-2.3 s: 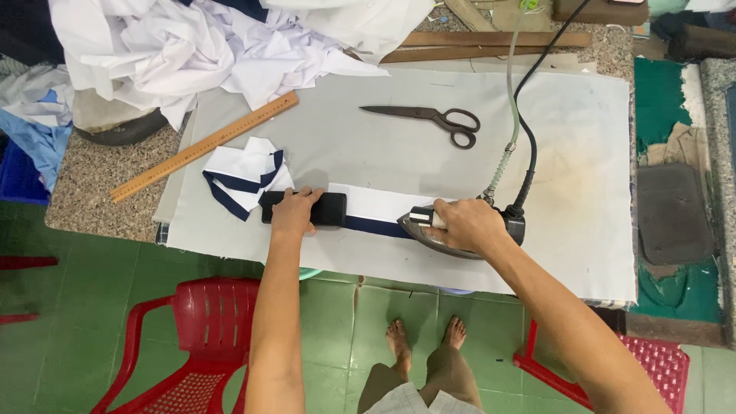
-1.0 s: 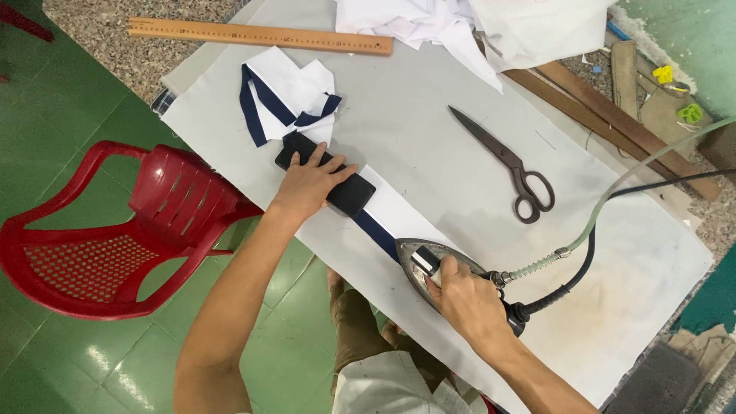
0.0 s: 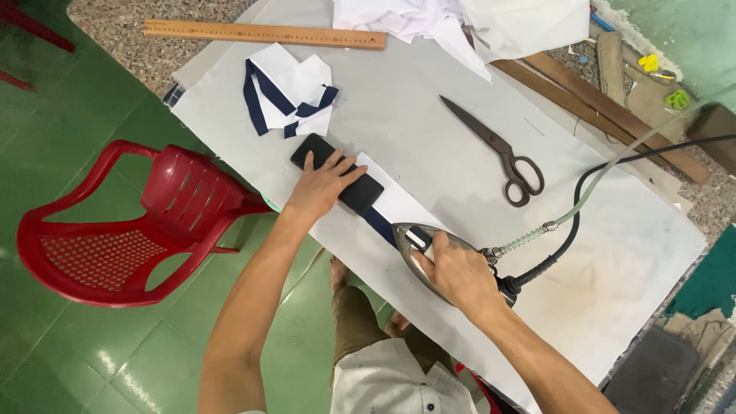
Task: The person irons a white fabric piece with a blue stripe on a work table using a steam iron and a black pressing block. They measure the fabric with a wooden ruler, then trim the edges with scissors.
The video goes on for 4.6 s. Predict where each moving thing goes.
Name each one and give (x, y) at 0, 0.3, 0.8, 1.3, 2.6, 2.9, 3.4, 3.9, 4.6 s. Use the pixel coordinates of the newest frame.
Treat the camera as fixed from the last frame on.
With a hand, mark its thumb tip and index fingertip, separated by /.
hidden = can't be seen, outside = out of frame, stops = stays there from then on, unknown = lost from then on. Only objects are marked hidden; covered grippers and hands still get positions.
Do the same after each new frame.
steam iron: (444, 263) (427, 244) (444, 263) (541, 325) (614, 298) stops
black pressing block: (337, 175) (321, 157) (346, 183) (434, 254) (423, 92) stops
white fabric strip with navy stripe: (396, 209) (396, 209) (396, 209) (396, 209) (396, 209) (399, 227) (394, 223) (424, 176) (369, 143)
large tailor's scissors: (504, 149) (504, 149) (504, 149) (504, 149) (504, 149) (503, 153) (520, 209) (556, 288) (455, 214)
left hand: (333, 200)/(364, 169) (317, 184)/(347, 151) (341, 210)/(374, 179) (426, 282)/(461, 257) (414, 117)/(432, 96) (364, 157)/(366, 145) (442, 240)/(459, 220) (456, 148)/(454, 141) (365, 112)/(357, 109)
right hand: (417, 255)/(441, 253) (401, 239)/(424, 236) (419, 259)/(440, 257) (527, 308)/(551, 313) (531, 250)/(548, 236) (509, 190)/(510, 173) (506, 246)/(533, 216) (510, 307)/(532, 301) (432, 252)/(432, 243)

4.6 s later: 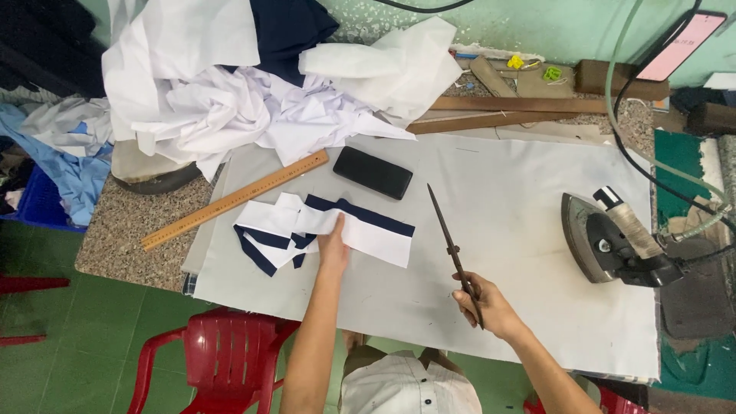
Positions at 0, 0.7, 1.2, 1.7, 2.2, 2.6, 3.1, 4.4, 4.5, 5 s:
white fabric strip with navy stripe: (357, 230) (369, 256) (391, 277) (362, 235) (370, 235) (375, 245) (372, 247) (368, 234) (370, 238) (384, 256)
large tailor's scissors: (453, 251) (434, 220) (429, 217) (427, 287) (431, 333) (436, 329) (430, 321) (427, 341) (430, 341) (440, 328)
left hand: (342, 214)/(333, 212) (319, 216)/(353, 214) (367, 272)/(392, 257) (356, 229)/(361, 216) (369, 233)/(376, 220) (374, 245)/(383, 228) (374, 249)/(382, 231) (354, 228)/(365, 213) (362, 235)/(367, 214) (380, 254)/(389, 240)
right hand: (454, 292)/(450, 282) (405, 286)/(420, 260) (403, 274)/(424, 255) (448, 345)/(424, 318) (490, 368)/(427, 370) (498, 373)/(430, 366) (487, 378)/(428, 361) (478, 406)/(429, 374) (479, 395)/(431, 378) (496, 377)/(439, 366)

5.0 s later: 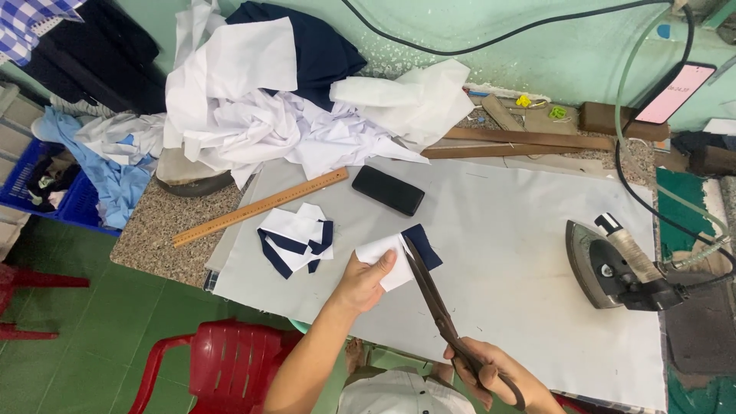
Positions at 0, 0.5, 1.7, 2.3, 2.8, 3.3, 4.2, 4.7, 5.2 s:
white fabric strip with navy stripe: (396, 255) (394, 255) (416, 268) (391, 242) (395, 242) (394, 243) (386, 233) stops
large tailor's scissors: (444, 322) (440, 315) (487, 262) (459, 332) (452, 325) (438, 307) (428, 298) (423, 294) (423, 299)
left hand: (392, 254)/(401, 243) (391, 254)/(398, 243) (410, 274)/(416, 255) (383, 236)/(389, 222) (392, 241)/(397, 228) (393, 242)/(399, 229) (386, 238)/(388, 227) (374, 216)/(379, 214) (370, 221)/(379, 216)
right hand: (494, 366)/(441, 363) (475, 365)/(443, 357) (443, 304)/(466, 290) (489, 382)/(459, 366) (489, 374)/(456, 368) (470, 350)/(439, 344) (455, 342)/(432, 338) (460, 321)/(419, 328) (467, 330)/(420, 335)

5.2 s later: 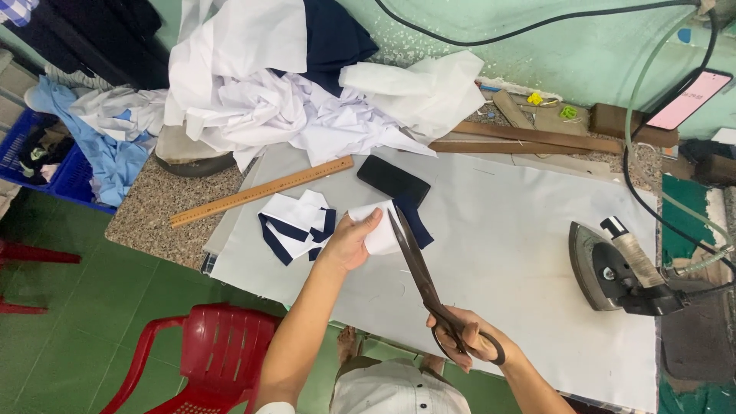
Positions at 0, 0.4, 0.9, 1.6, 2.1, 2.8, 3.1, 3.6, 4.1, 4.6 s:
white fabric strip with navy stripe: (389, 225) (391, 234) (393, 232) (395, 257) (395, 255) (390, 242) (398, 256) (390, 246) (383, 231) (385, 235)
large tailor's scissors: (429, 293) (429, 294) (428, 294) (433, 310) (433, 309) (435, 313) (435, 308) (432, 303) (428, 295) (429, 296)
left hand: (378, 212)/(387, 207) (382, 221)/(391, 217) (364, 207)/(385, 210) (382, 245)/(395, 241) (381, 245)/(394, 243) (381, 243)/(391, 237) (387, 249)/(395, 246) (373, 226)/(387, 228) (382, 224)/(382, 215) (381, 228)/(385, 222)
right hand: (474, 326)/(424, 329) (473, 330)/(425, 330) (460, 334)/(429, 333) (478, 345)/(431, 349) (466, 341)/(434, 347) (482, 346)/(434, 349) (480, 337)/(432, 340) (471, 330)/(431, 339) (475, 316)/(445, 337) (454, 325)/(429, 330)

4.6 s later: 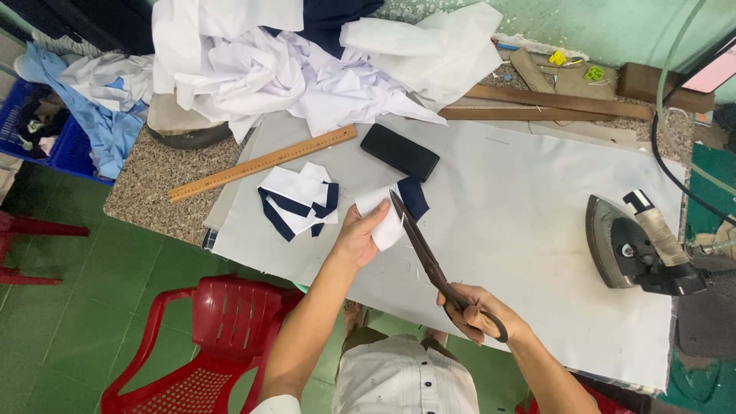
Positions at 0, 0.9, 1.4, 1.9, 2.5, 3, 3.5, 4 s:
white fabric strip with navy stripe: (390, 210) (400, 221) (399, 219) (393, 213) (398, 225) (400, 224) (391, 208) (396, 215)
large tailor's scissors: (436, 275) (448, 288) (446, 283) (443, 294) (444, 289) stops
left hand: (386, 204)/(390, 196) (397, 220)/(399, 206) (396, 223)/(399, 209) (383, 208)/(392, 205) (391, 221)/(399, 216) (391, 219)/(400, 212) (384, 203)/(390, 193) (391, 204)/(398, 202)
right hand: (462, 306)/(436, 309) (499, 326)/(445, 323) (471, 324)/(449, 322) (488, 330)/(442, 330) (486, 322)/(442, 324) (466, 319)/(444, 320) (468, 319)/(447, 321) (469, 329)/(449, 323)

